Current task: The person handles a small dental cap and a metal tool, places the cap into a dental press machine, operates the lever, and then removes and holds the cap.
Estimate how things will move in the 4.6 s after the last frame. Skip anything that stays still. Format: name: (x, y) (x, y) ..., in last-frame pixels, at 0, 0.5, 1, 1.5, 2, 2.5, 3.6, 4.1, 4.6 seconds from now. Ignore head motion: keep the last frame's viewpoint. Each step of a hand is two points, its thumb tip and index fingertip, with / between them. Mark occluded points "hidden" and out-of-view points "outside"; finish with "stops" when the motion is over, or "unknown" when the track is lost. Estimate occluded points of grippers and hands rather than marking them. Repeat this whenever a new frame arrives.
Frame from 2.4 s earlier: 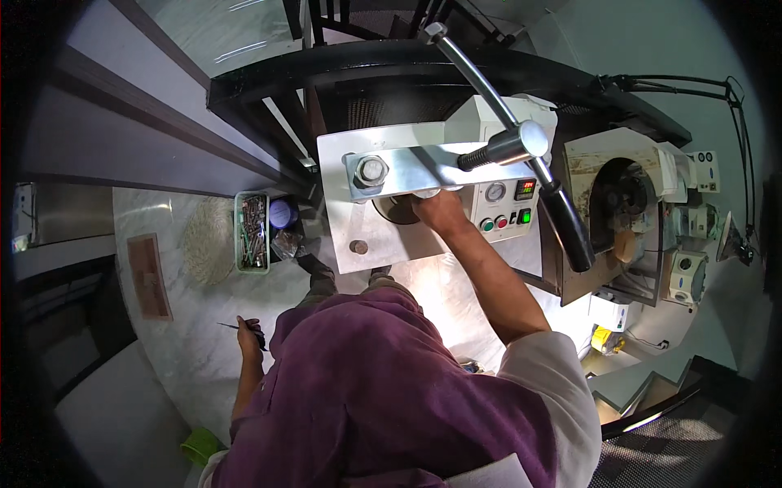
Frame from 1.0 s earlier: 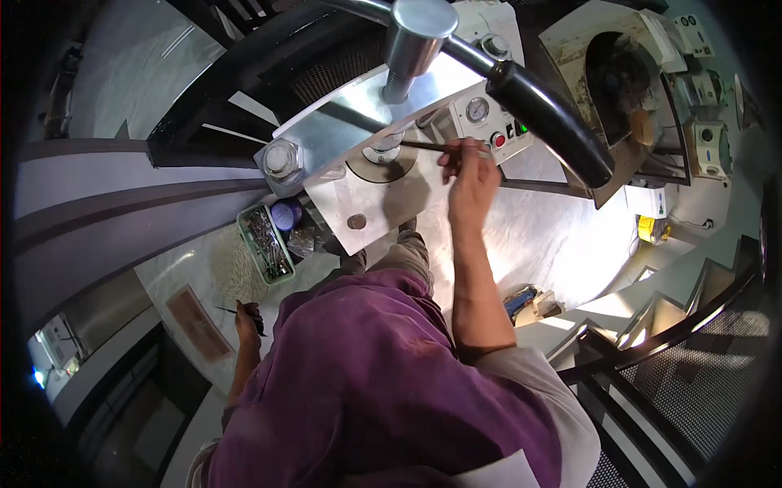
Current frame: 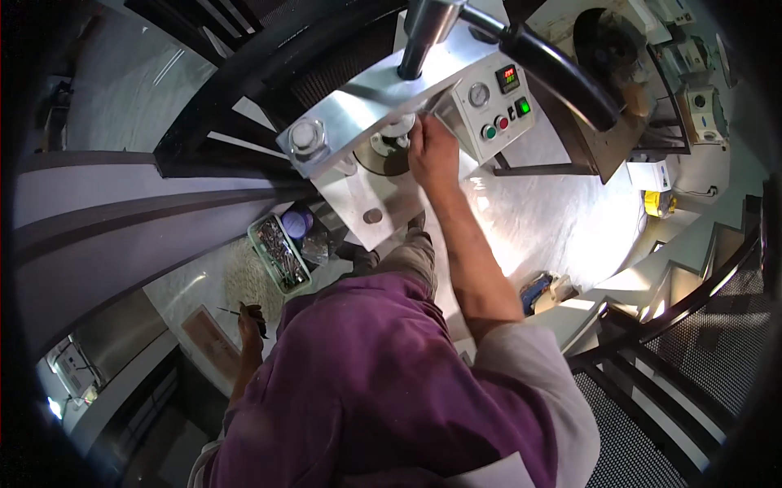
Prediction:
flat-bladed knife with dark brown handle: (403, 143) (422, 141) (441, 139) hidden hidden hidden hidden hidden hidden
thin metal pick: (237, 314) (260, 337) (282, 344) (276, 336) (284, 341) stops
small black hand tool: (258, 321) (280, 340) (305, 345) (301, 338) (306, 342) stops
left hand: (240, 297)/(259, 302) (260, 321)/(278, 324) (280, 330)/(300, 331) (275, 321)/(295, 322) (281, 328)/(301, 328) (277, 329)/(299, 330) (278, 333)/(300, 335) (275, 332)/(297, 332) (282, 334)/(303, 334)
right hand: (410, 120)/(411, 122) (397, 143)/(392, 132) (486, 114)/(465, 128) (403, 136)/(401, 126) (405, 130)/(405, 124) (406, 143)/(405, 132) (402, 136)/(402, 129) (403, 142)/(398, 131) (414, 141)/(408, 130)

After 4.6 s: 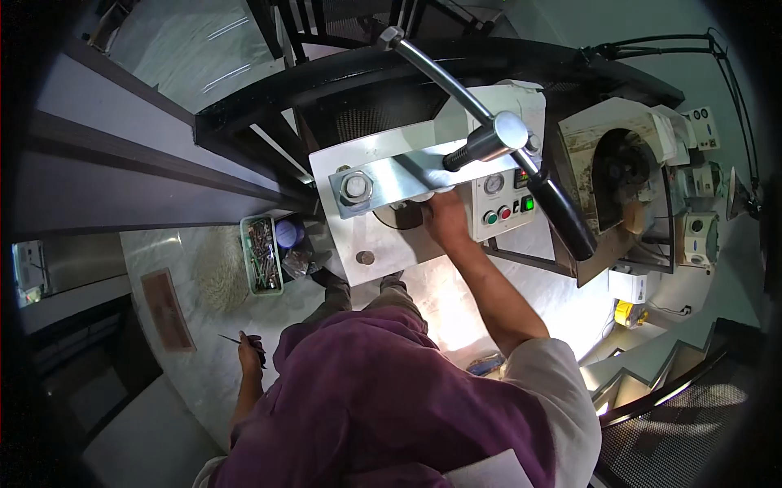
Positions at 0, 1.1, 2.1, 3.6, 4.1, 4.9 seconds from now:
flat-bladed knife with dark brown handle: hidden hidden (341, 325) (298, 352) (313, 359) (317, 367)
thin metal pick: (237, 342) (238, 342) (297, 327) (317, 337) (322, 328) (337, 328)
small black hand tool: (258, 350) (260, 350) (346, 346) (294, 380) (308, 387) (311, 391)
left hand: (239, 329)/(259, 337) (240, 328)/(260, 336) (318, 312)/(339, 304) (308, 368)/(314, 358) (320, 373)/(317, 368) (318, 382)/(331, 380)
right hand: (424, 203)/(423, 191) (440, 188)/(441, 187) (366, 328)/(358, 307) (330, 343)/(321, 332) (336, 336)/(330, 322) (358, 328)/(354, 315)

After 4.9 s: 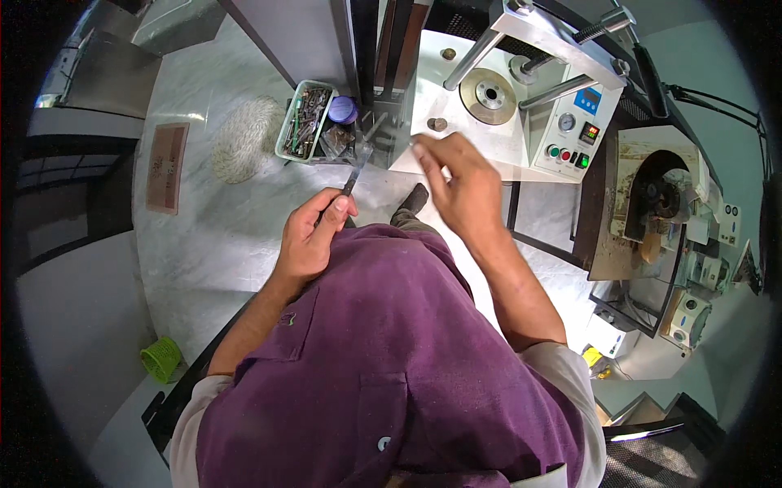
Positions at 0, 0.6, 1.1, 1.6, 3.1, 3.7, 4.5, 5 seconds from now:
flat-bladed knife with dark brown handle: (349, 183) (353, 185) (348, 180) (353, 183) (356, 186) (354, 184) (357, 191) (361, 195)
thin metal pick: (403, 140) (396, 141) (390, 150) (389, 152) (398, 148) (393, 150) (397, 169) (404, 173)
left hand: (344, 197)/(352, 213) (351, 199)/(351, 209) (350, 192)/(350, 184) (345, 194)/(356, 202) (354, 198)/(355, 195) (354, 199)/(350, 192) (354, 200)/(356, 192) (358, 204)/(360, 196)
right hand: (428, 147)/(428, 135) (415, 157)/(415, 142) (401, 161)/(395, 164) (401, 156)/(395, 175) (404, 158)/(404, 168) (403, 159)/(401, 172) (407, 168)/(408, 197) (412, 178)/(414, 204)

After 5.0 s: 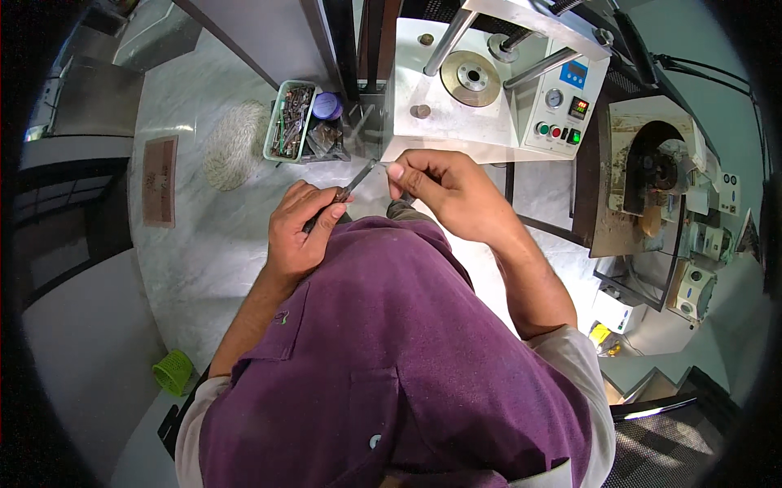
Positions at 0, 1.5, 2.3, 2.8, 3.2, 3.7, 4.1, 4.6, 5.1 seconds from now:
flat-bladed knife with dark brown handle: (346, 192) (341, 184) (338, 191) (346, 197) (346, 199) (348, 203) (347, 202) (331, 197) (368, 146)
thin metal pick: (386, 165) (396, 144) (399, 150) (381, 177) (421, 153) (384, 179) (381, 175) (389, 161) (312, 178)
small black hand tool: (310, 223) (309, 213) (315, 212) (315, 221) (315, 225) (315, 227) (316, 229) (316, 232) (329, 221)
left hand: (344, 201)/(346, 192) (341, 196)/(332, 188) (344, 202)/(333, 200) (343, 206)/(338, 209) (343, 211)/(339, 214) (339, 207)/(343, 225) (337, 206)/(341, 227) (326, 193)/(339, 218) (362, 227)/(364, 185)
right hand: (395, 169)/(400, 196) (406, 148)/(412, 161) (408, 156)/(405, 171) (387, 184)/(391, 199) (430, 151)/(426, 167) (394, 182)/(399, 203) (389, 177)/(395, 200) (396, 167)/(389, 193) (322, 199)/(319, 183)

